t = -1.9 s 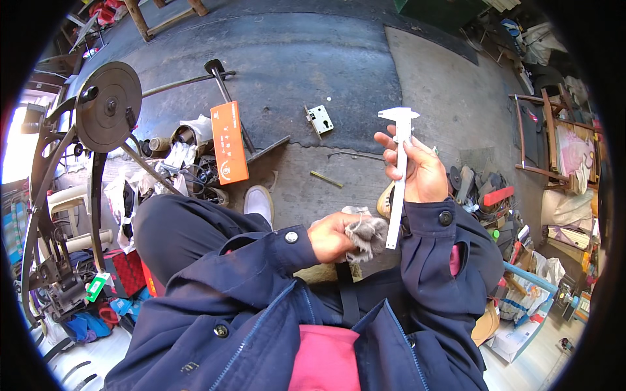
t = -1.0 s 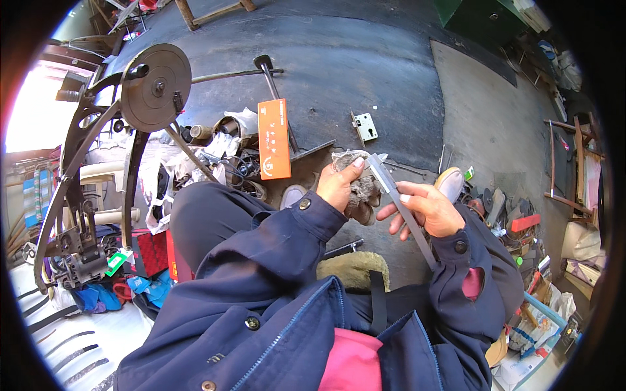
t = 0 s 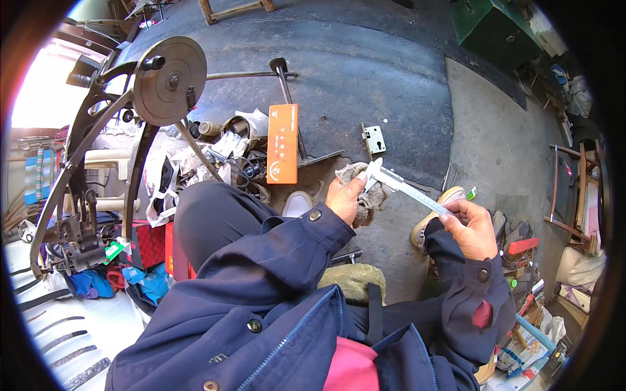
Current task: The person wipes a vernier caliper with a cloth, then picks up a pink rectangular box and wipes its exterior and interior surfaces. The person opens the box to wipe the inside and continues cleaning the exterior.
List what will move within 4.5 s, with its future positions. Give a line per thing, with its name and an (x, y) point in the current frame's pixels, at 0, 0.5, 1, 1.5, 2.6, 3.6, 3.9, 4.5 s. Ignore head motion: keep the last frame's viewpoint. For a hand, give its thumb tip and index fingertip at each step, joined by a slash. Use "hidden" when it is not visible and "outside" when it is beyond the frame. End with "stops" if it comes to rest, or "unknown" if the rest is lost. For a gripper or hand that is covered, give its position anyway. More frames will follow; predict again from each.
steel vernier caliper: (408, 190) (410, 189) (410, 190) (411, 190) (408, 190) (393, 180) (395, 191) (396, 186)
gray-beige wiping cloth: (366, 195) (367, 194) (367, 195) (367, 195) (367, 195) (324, 143) (317, 190) (326, 174)
left hand: (365, 177)/(373, 170) (366, 177)/(372, 168) (366, 176)/(370, 167) (365, 176)/(372, 169) (364, 175)/(371, 169) (369, 154)/(366, 137) (366, 183)/(375, 155) (367, 187)/(379, 160)
right hand: (445, 218)/(445, 213) (445, 219)/(447, 210) (446, 219)/(447, 213) (444, 218)/(446, 210) (442, 218)/(443, 213) (415, 216)/(405, 221) (409, 220)/(397, 223) (408, 219)/(397, 220)

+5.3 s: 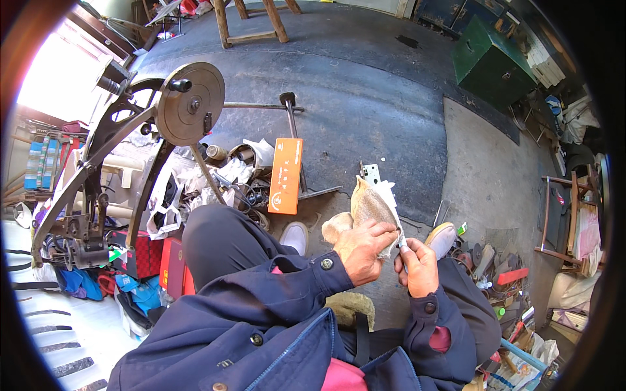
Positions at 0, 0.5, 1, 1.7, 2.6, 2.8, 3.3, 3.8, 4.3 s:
steel vernier caliper: (398, 225) (401, 213) (387, 223) (396, 211) (399, 205) (392, 211) (380, 220) (386, 259) (383, 265)
gray-beige wiping cloth: (366, 209) (346, 201) (347, 196) (357, 195) (360, 222) (356, 216) (359, 220) (371, 239) (371, 235)
left hand: (381, 252)/(396, 235) (336, 181)/(348, 178) (372, 221)/(383, 204) (359, 194)/(366, 189) (361, 201)/(370, 203) (352, 190)/(371, 189) (363, 200)/(370, 195) (383, 232)/(389, 232) (380, 233)/(387, 236)
right hand: (404, 247)/(394, 248) (412, 248)/(398, 238) (397, 253)/(386, 239) (407, 246)/(396, 231) (414, 249)/(397, 228) (407, 251)/(390, 233) (396, 255)/(379, 239) (407, 234)/(369, 252) (401, 240)/(368, 254)

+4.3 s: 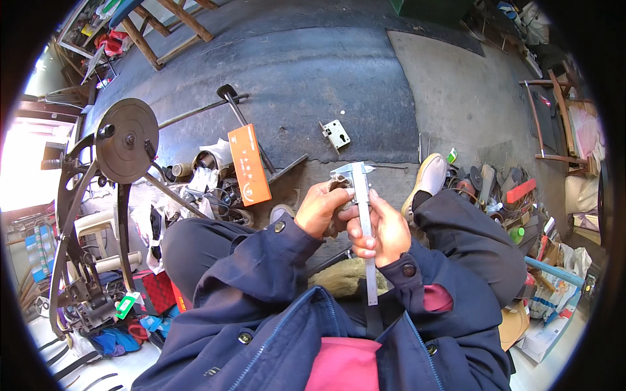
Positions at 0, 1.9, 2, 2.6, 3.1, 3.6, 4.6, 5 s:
steel vernier caliper: (366, 223) (373, 212) (373, 212) (402, 183) (376, 207) (376, 207) (364, 172) (354, 157)
gray-beige wiping cloth: (341, 195) (334, 191) (335, 190) (360, 200) (329, 203) (340, 199) (344, 186) (345, 183)
left hand: (349, 190)/(359, 191) (323, 177)/(331, 169) (327, 178)/(334, 170) (340, 180)/(362, 187) (353, 175)/(366, 176) (355, 189)/(372, 191) (372, 195)/(373, 184) (362, 180)/(360, 170)
right hand: (377, 191)/(344, 217) (370, 189)/(357, 187) (366, 192)/(356, 189) (384, 183)/(382, 175) (376, 206)/(351, 188) (390, 175)/(360, 193) (379, 177)/(352, 185) (366, 184)/(345, 197)

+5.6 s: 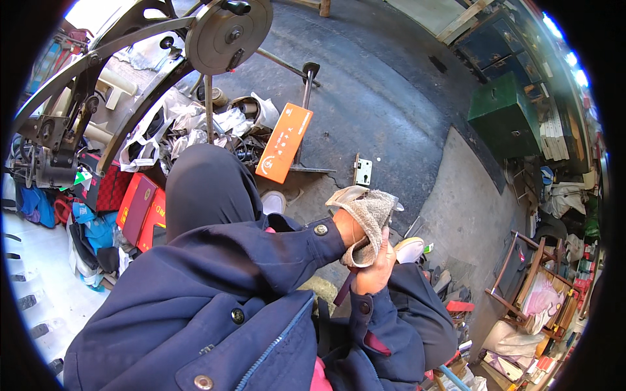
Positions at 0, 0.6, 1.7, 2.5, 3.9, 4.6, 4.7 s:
steel vernier caliper: (344, 288) (395, 213) (393, 210) (375, 248) stops
left hand: (383, 222)/(387, 213) (381, 243)/(385, 233) (386, 244)/(391, 227) (380, 237)/(383, 228) (383, 225)/(382, 241) (384, 242)/(382, 254) (383, 233)/(383, 244)
right hand: (386, 232)/(364, 228) (400, 232)/(374, 224) (399, 231)/(371, 220) (400, 231)/(365, 231) (425, 233)/(379, 236) (420, 231)/(372, 223) (415, 231)/(371, 224)

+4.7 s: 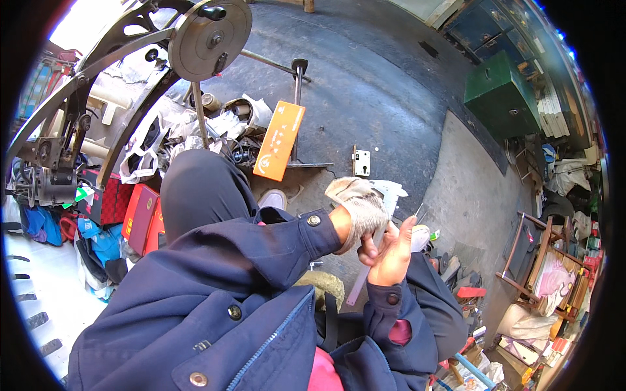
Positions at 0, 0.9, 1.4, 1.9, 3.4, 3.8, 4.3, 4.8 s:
steel vernier caliper: (379, 235) (388, 194) (377, 193) (372, 196) (420, 226) (422, 227) (412, 225) (411, 216)
gray-beige wiping cloth: (358, 207) (362, 200) (355, 189) (357, 194) (354, 250) (348, 251) (339, 249) (317, 245)
left hand: (384, 223)/(385, 234) (387, 209)/(387, 214) (378, 201)/(380, 208) (377, 206)/(378, 207) (359, 267)/(364, 256) (360, 272)/(362, 260) (351, 270)/(357, 260) (321, 273)/(333, 262)
right hand: (416, 218)/(370, 215) (364, 238)/(363, 227) (367, 233)/(362, 223) (358, 232)/(354, 225) (430, 216)/(418, 209) (435, 217)/(424, 208) (431, 208)/(422, 198) (430, 199)/(423, 187)

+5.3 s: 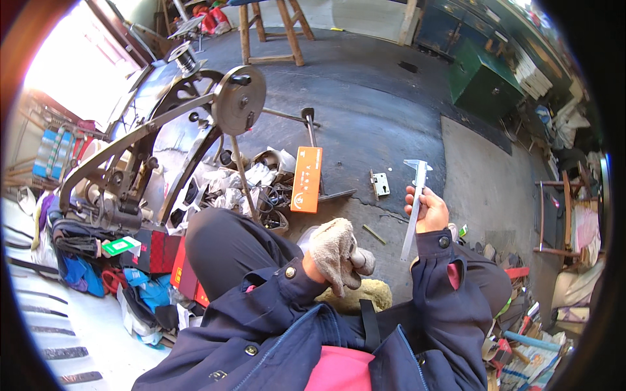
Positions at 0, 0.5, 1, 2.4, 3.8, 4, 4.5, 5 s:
steel vernier caliper: (416, 205) (367, 207) (328, 198) (314, 187) stops
gray-beige wiping cloth: (337, 252) (382, 253) (350, 233) (371, 220) (450, 213) (447, 211) (443, 212) (456, 196)
dark pink rectangular box: (188, 274) (188, 274) (188, 274) (188, 274) (194, 256) (193, 258) (338, 167) (479, 214)
left hand: (359, 272)/(354, 263) (397, 278)/(406, 262) (349, 281)/(358, 265) (386, 217)/(393, 216) (201, 276)/(183, 257) (201, 276)/(181, 260) (318, 228)/(294, 146) (458, 248)/(452, 198)
right hand: (422, 195)/(414, 184) (372, 215)/(372, 208) (332, 193)/(332, 188) (384, 188)/(365, 197) (485, 191)/(472, 185) (482, 188)/(468, 181) (474, 199)/(459, 182) (465, 216)/(455, 202)

